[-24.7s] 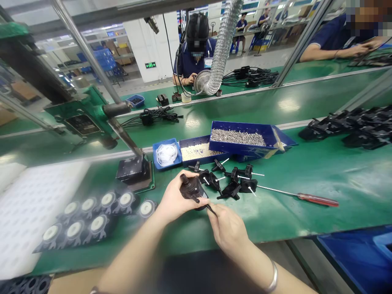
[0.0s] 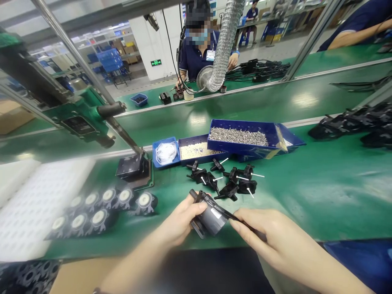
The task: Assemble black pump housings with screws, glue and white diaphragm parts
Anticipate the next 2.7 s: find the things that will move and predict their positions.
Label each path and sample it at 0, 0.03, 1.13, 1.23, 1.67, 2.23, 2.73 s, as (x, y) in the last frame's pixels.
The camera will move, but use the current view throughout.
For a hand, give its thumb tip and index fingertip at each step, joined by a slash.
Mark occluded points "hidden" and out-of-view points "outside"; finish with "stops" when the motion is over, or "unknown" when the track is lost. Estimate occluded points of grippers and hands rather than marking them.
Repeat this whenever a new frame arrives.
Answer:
black tweezers: (239, 221) (239, 221) (228, 208) (228, 208) (225, 199) (223, 196) (222, 203)
left hand: (207, 202)/(210, 197) (207, 203)/(210, 197) (204, 197)/(217, 209) (203, 197)/(217, 208) (198, 192)/(220, 210) stops
right hand: (234, 221)/(246, 236) (234, 221)/(246, 236) (231, 211)/(249, 229) (230, 210)/(246, 227) (233, 205)/(248, 221) (231, 203)/(245, 219) (230, 208)/(245, 224)

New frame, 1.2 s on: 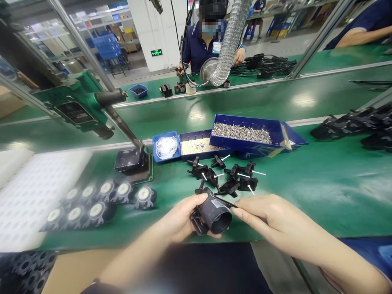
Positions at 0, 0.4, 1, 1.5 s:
black tweezers: (232, 205) (229, 196) (226, 193) (226, 200)
left hand: (206, 193)/(219, 205) (201, 188)/(222, 206) stops

